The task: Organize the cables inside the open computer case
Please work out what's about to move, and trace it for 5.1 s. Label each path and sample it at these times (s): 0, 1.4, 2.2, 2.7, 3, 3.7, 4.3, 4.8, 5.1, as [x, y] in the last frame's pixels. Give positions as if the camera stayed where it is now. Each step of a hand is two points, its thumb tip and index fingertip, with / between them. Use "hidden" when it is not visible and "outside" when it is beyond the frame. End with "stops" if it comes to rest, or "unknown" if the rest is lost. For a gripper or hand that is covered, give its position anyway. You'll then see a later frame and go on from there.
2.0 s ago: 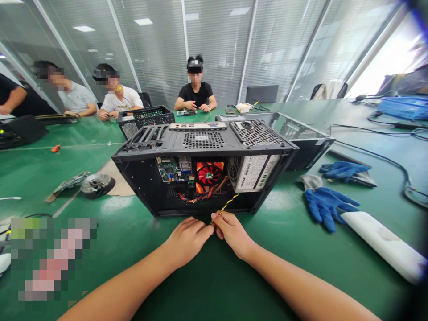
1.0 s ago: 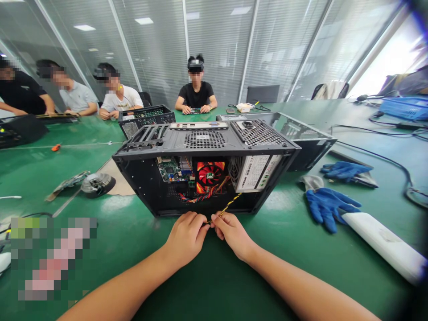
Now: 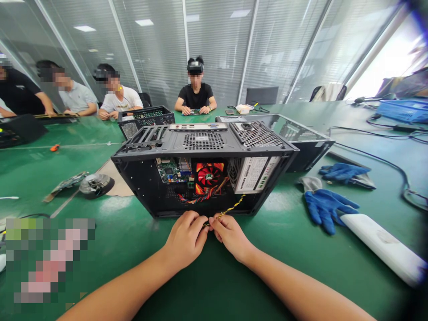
left hand: [205, 227]/[208, 224] [205, 225]/[205, 230] [204, 226]/[205, 234] [211, 235]/[207, 231] [207, 228]/[206, 230] [204, 224]/[203, 228] [203, 225]/[205, 227] [204, 224]/[202, 230] [204, 224]/[202, 227]

